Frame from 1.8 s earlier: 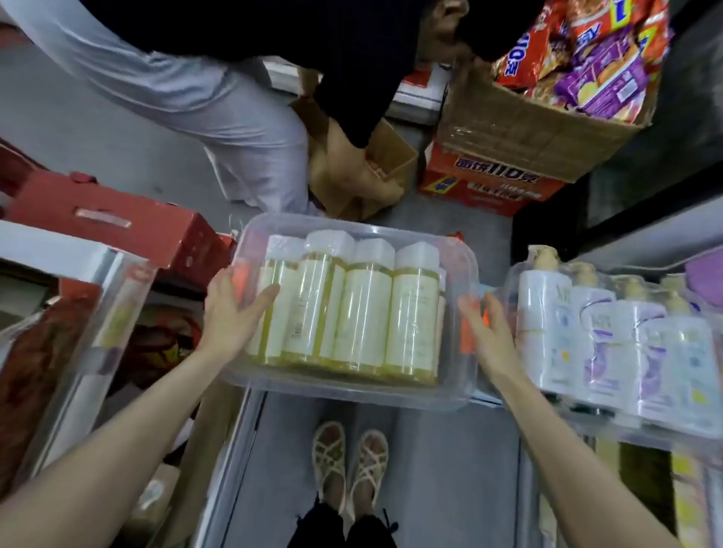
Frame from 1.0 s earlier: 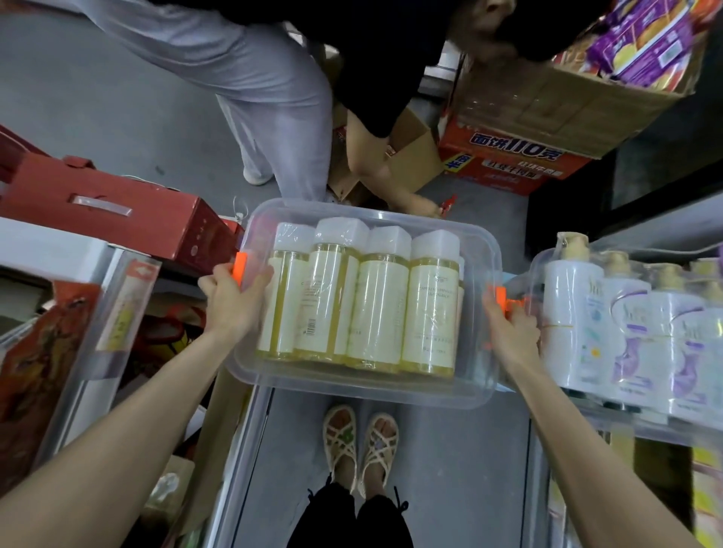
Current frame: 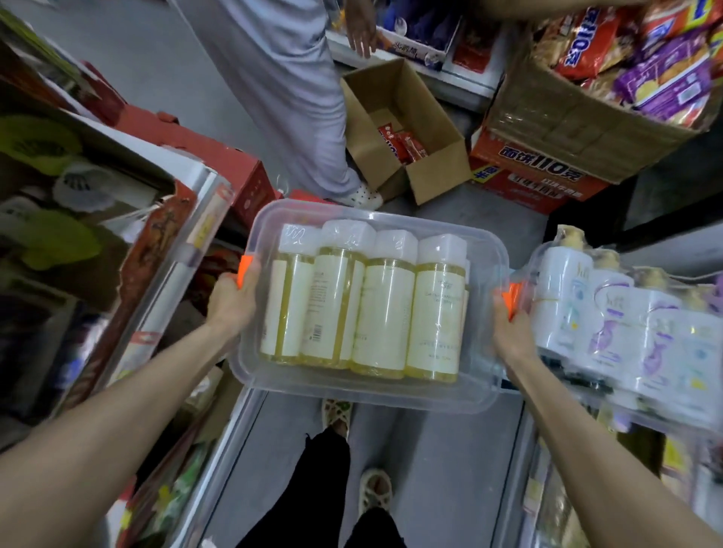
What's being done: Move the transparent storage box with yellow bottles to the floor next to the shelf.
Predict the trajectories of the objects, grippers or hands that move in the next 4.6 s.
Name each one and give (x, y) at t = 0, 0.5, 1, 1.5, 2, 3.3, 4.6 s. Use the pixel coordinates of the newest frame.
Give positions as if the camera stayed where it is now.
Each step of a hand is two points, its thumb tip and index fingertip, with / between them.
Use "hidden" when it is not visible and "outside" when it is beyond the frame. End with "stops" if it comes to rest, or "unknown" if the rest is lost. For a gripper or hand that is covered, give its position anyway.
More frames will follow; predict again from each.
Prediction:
clear storage box with yellow bottles: (371, 306) (369, 523) outside outside outside outside outside
left hand: (257, 256)/(253, 291) (192, 512)/outside outside outside outside unknown
right hand: (497, 291)/(485, 315) (490, 362)/(495, 397) outside outside outside outside outside

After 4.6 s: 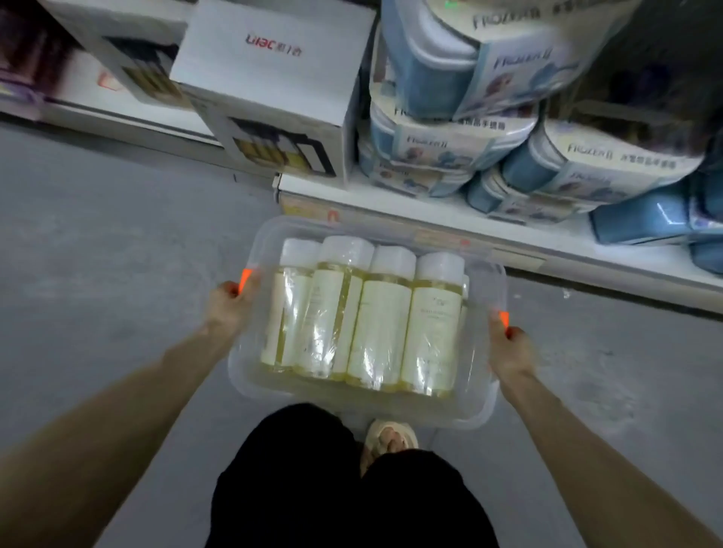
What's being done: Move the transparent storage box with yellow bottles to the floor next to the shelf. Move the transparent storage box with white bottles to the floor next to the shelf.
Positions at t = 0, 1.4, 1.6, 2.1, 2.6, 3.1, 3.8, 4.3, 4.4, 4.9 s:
clear storage box with yellow bottles: (369, 322) (398, 329) stops

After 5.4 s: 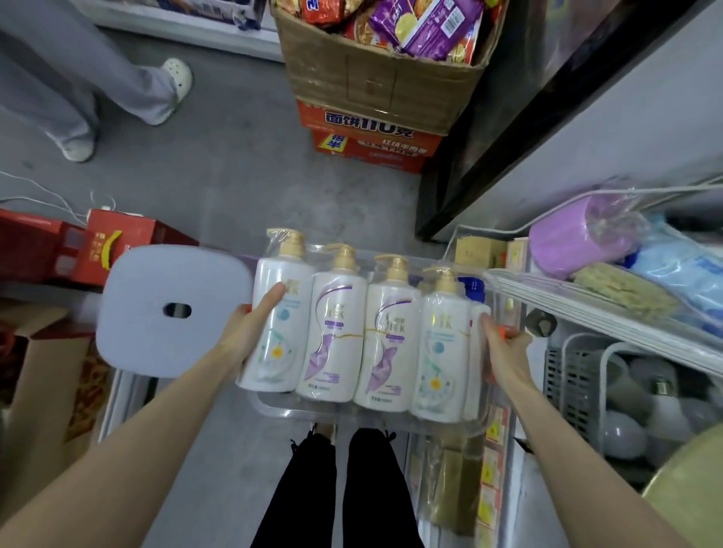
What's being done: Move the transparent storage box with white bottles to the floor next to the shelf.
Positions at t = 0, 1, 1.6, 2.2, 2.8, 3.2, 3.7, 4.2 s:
clear storage box with white bottles: (371, 342) (331, 418) outside outside outside outside outside outside
left hand: (281, 285)/(271, 306) (127, 499)/(197, 480) outside outside outside outside outside outside
right hand: (480, 310)/(500, 323) (424, 326)/(439, 346) outside outside outside outside outside outside

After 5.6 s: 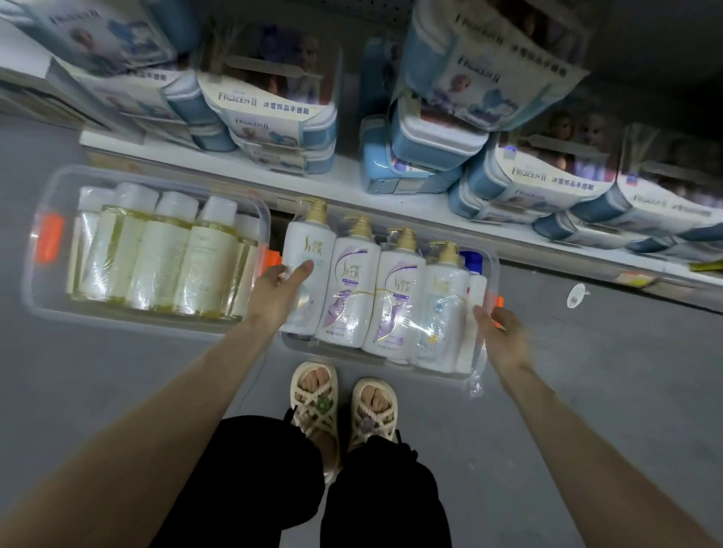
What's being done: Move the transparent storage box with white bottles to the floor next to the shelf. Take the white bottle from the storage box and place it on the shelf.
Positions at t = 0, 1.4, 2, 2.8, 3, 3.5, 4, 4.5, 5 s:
twin pack of white pump bottles (teal, purple): (328, 282) (328, 282) (328, 282) (280, 326) (249, 329) hidden hidden hidden hidden
left hand: (309, 258)/(292, 266) (250, 278)/(239, 273) (322, 281)/(298, 277) (256, 342)/(251, 317) (188, 374)/(199, 313) unknown
right hand: (476, 305)/(481, 309) (309, 283)/(328, 288) (348, 291)/(350, 294) (303, 299)/(328, 299) (252, 295)/(286, 297) unknown

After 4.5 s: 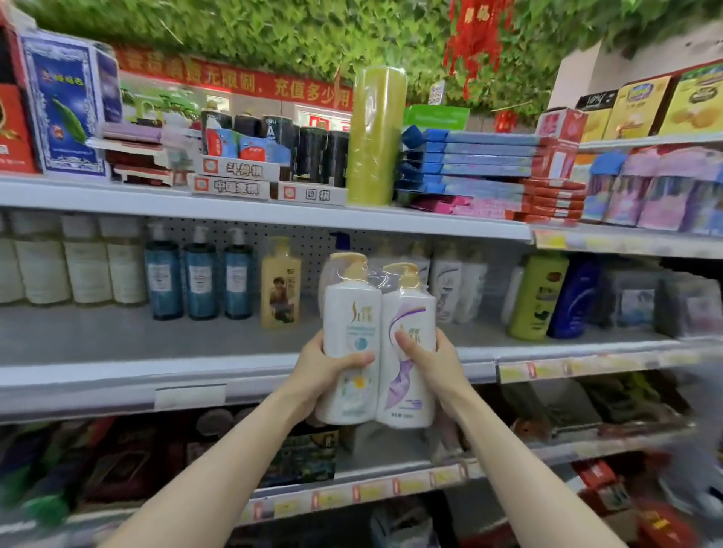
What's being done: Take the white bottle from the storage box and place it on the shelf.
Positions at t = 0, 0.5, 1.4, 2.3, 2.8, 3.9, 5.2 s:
twin pack of white pump bottles (teal, purple): (377, 351) (414, 316) (415, 308) (412, 309) (415, 309) (414, 309) (420, 297)
left hand: (373, 358)/(360, 333) (412, 329)/(395, 306) (416, 322)/(404, 312) (404, 334)/(386, 315) (422, 326)/(403, 312) (418, 326)/(409, 317) (339, 390)/(282, 366)
right hand: (393, 334)/(401, 330) (426, 306)/(432, 299) (428, 306)/(435, 298) (433, 319)/(438, 311) (433, 315)/(434, 303) (429, 319)/(426, 307) (352, 363)/(345, 344)

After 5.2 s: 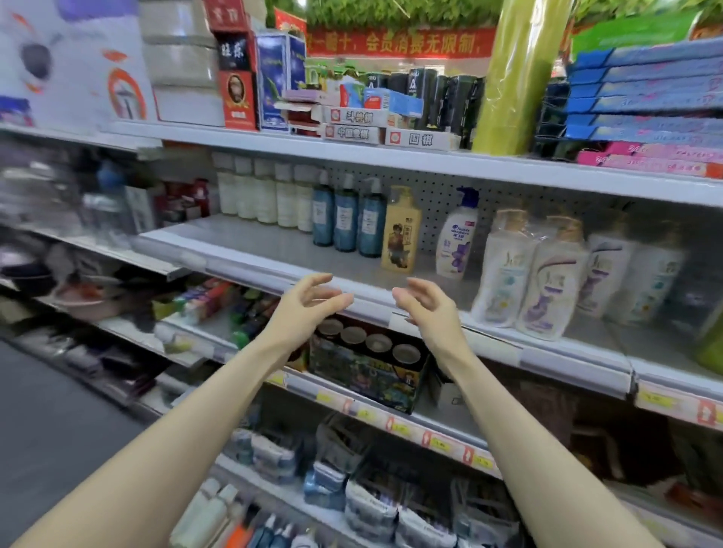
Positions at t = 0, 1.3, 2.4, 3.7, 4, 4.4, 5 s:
twin pack of white pump bottles (purple, teal): hidden (283, 512) outside (370, 340) (500, 346) (652, 353) (675, 304)
left hand: (355, 294)/(338, 273) (271, 491)/(267, 486) outside (352, 334)/(371, 325) (484, 342)/(485, 324) (645, 356)/(613, 334) (658, 313)/(635, 291)
right hand: (394, 289)/(402, 277) (295, 501)/(305, 504) outside (400, 322)/(417, 334) (528, 317)/(559, 335) (707, 332)/(704, 337) (714, 292)/(714, 291)

